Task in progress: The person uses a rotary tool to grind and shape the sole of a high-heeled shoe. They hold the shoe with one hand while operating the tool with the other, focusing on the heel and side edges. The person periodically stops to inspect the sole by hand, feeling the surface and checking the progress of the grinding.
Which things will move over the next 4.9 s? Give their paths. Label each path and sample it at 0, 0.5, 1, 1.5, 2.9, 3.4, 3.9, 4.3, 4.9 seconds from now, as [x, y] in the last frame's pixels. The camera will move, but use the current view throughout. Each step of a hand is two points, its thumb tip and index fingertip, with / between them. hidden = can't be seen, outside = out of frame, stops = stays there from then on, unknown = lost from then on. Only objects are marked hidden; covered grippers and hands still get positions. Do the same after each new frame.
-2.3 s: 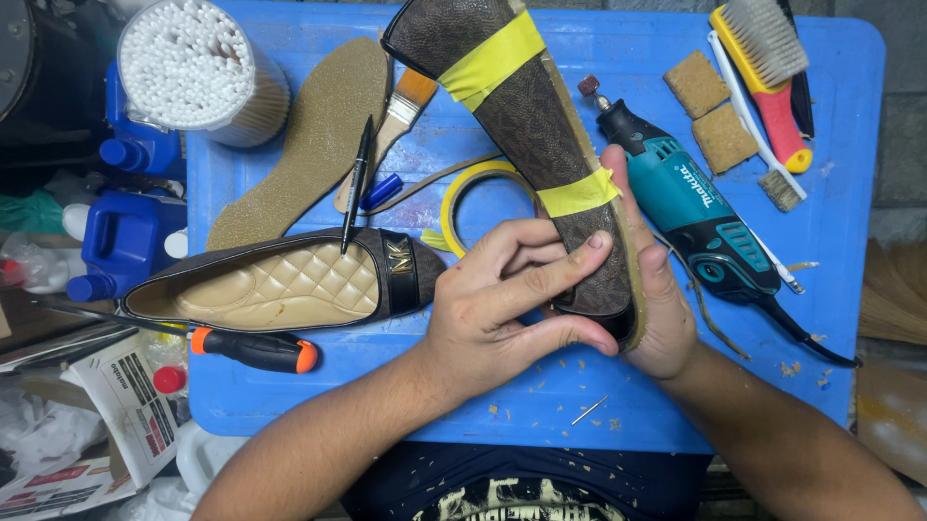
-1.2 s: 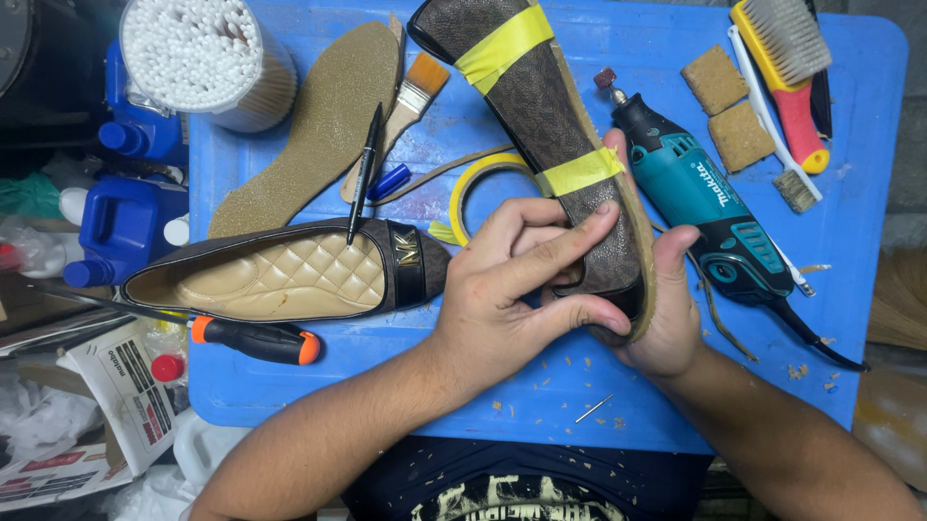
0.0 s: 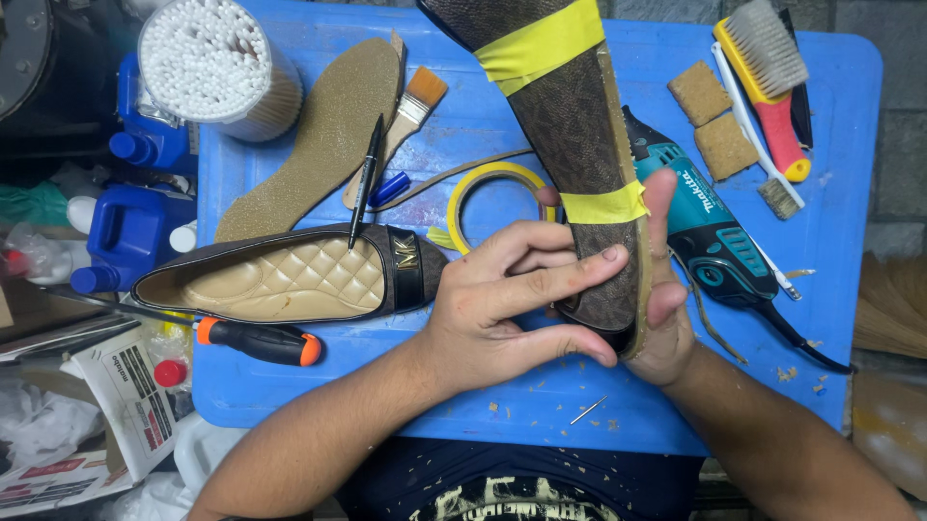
brown shoe wrapped with yellow tape: [582, 152] [583, 163] [582, 170] [597, 162] [528, 125] [518, 128] [516, 127] [531, 125] [583, 139]
teal Makita rotary tool: [698, 214] [698, 214] [698, 214] [698, 214] [747, 160] [727, 145] [743, 208] [770, 275] [752, 274]
left hand: [604, 367]/[608, 262] [606, 367]/[615, 278] [611, 367]/[623, 280] [604, 356]/[622, 268] [541, 231]/[512, 137] [683, 350]/[633, 299] [524, 269]/[467, 207] [506, 254]/[495, 221] [529, 274]/[559, 204]
right hand: [689, 292]/[649, 159] [668, 279]/[648, 198] [666, 267]/[640, 208] [674, 267]/[663, 182] [701, 200]/[748, 127] [714, 137]/[693, 111] [699, 230]/[718, 162] [719, 296]/[754, 213] [704, 306]/[727, 218]

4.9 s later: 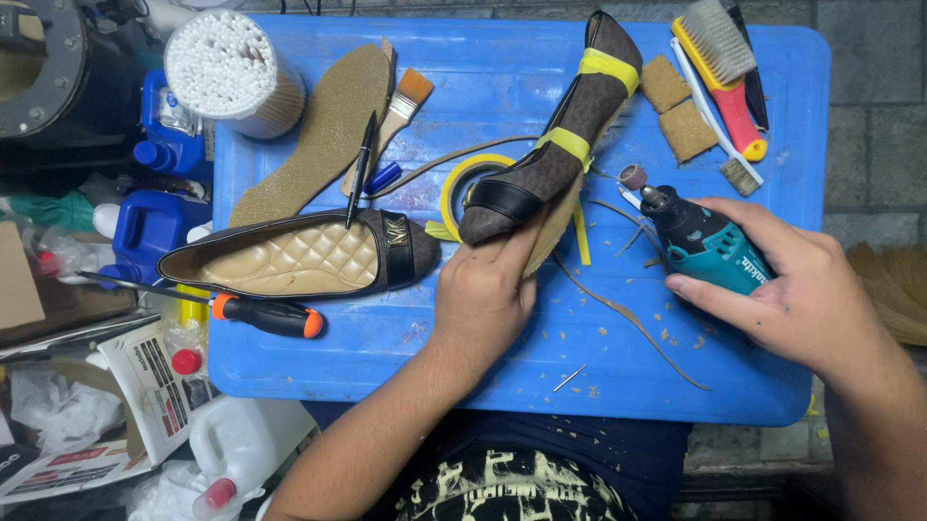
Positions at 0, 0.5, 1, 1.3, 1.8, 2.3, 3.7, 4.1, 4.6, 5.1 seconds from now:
brown shoe wrapped with yellow tape: [565, 145] [570, 157] [541, 144] [543, 139] [549, 135] [566, 148] [566, 155] stops
teal Makita rotary tool: [718, 258] [685, 259] [685, 263] [701, 255] [708, 244] [677, 257] [674, 255] [676, 254] [675, 263] [684, 252]
left hand: [519, 267]/[541, 200] [522, 263]/[551, 203] [516, 255]/[523, 176] [510, 250]/[521, 167] [517, 224]/[526, 151] [518, 230]/[544, 171] [532, 243]/[561, 187] stops
right hand: [679, 290]/[696, 210] [646, 292]/[668, 216] [651, 297]/[675, 219] [663, 285]/[684, 208] [667, 278]/[688, 199] [641, 290]/[660, 211] [637, 289]/[662, 214] [641, 291]/[666, 215] [634, 294]/[658, 221] [643, 285]/[668, 211]

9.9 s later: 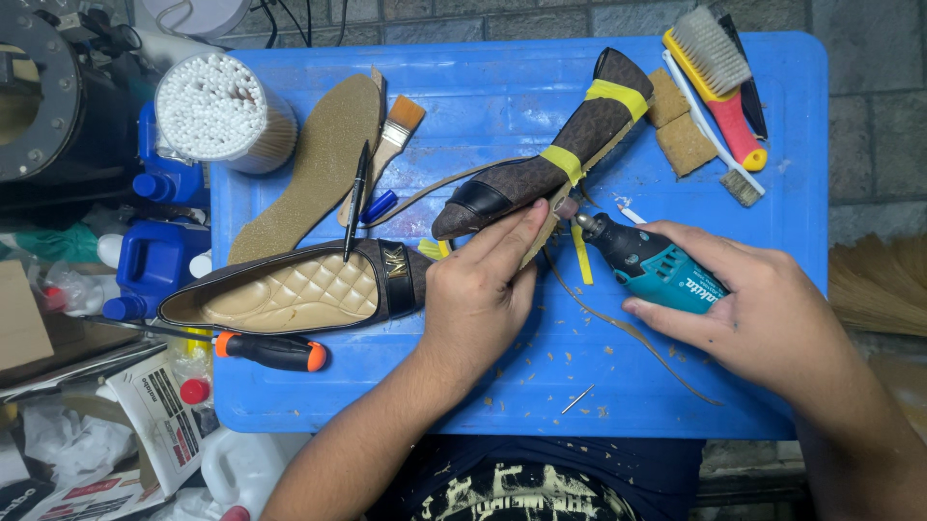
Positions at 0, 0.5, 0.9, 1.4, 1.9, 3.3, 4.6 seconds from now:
teal Makita rotary tool: [668, 274] [681, 259] [678, 257] [675, 260] [669, 272] [665, 283] [673, 255]
right hand: [630, 308]/[645, 224] [645, 298]/[668, 214] [640, 291]/[664, 209] [639, 294]/[656, 213] [637, 307]/[654, 227] [633, 317]/[650, 233] [636, 292]/[655, 205]

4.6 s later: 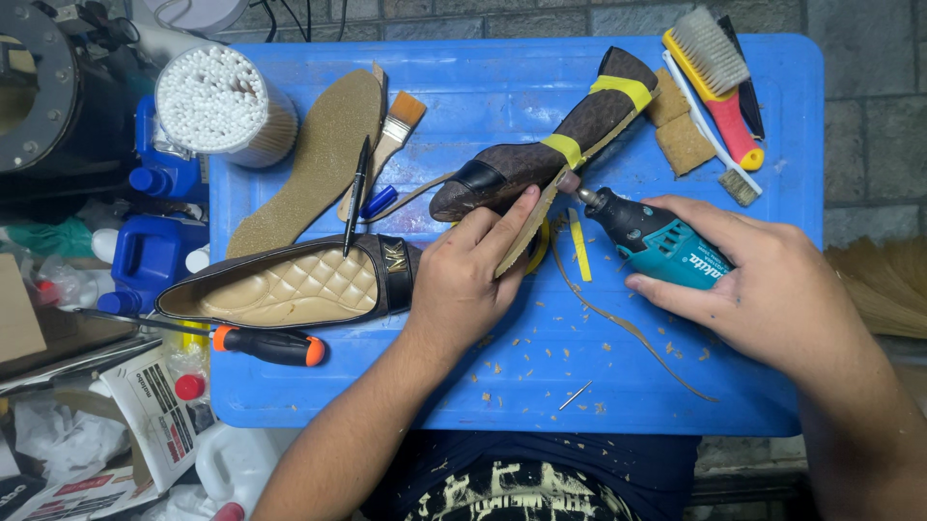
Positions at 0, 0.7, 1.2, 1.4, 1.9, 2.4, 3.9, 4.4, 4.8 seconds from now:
teal Makita rotary tool: [672, 252] [668, 255] [667, 263] [665, 258] [662, 269] [669, 250] [665, 267] [662, 276] [669, 254]
right hand: [635, 289]/[655, 203] [625, 292]/[646, 209] [630, 300]/[644, 213] [631, 297]/[650, 210] [625, 306]/[638, 216] [632, 285]/[653, 201] [627, 305]/[645, 216] [626, 314]/[640, 221] [632, 289]/[653, 201]

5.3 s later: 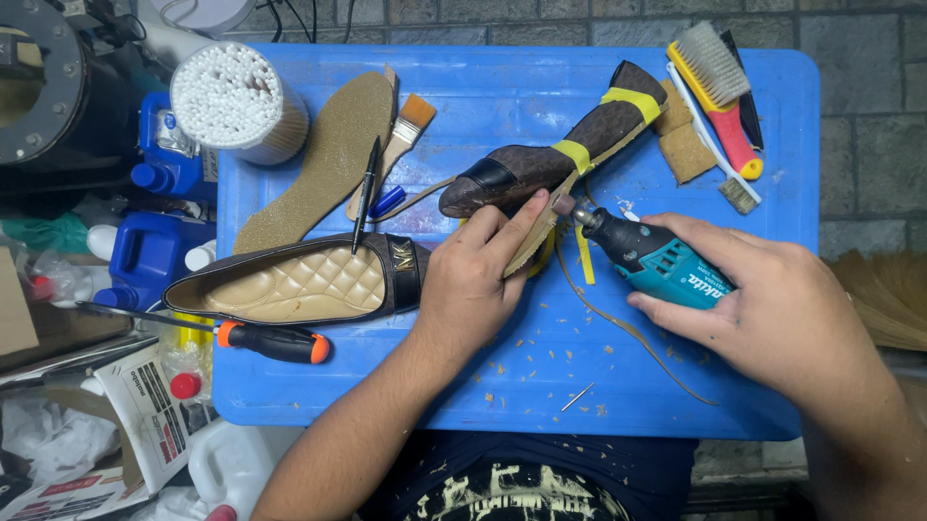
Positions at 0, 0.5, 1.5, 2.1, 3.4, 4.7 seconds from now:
teal Makita rotary tool: [672, 269] [665, 282] [661, 289] [660, 289] [664, 281] [666, 265]
left hand: [525, 258]/[548, 191] [527, 259]/[549, 189] [526, 256]/[547, 188] [526, 257]/[544, 190] [527, 245]/[533, 190] [528, 237]/[545, 179]
right hand: [638, 304]/[654, 218] [632, 316]/[654, 230] [628, 321]/[649, 233] [627, 321]/[648, 233] [631, 314]/[652, 222] [631, 298]/[653, 209]

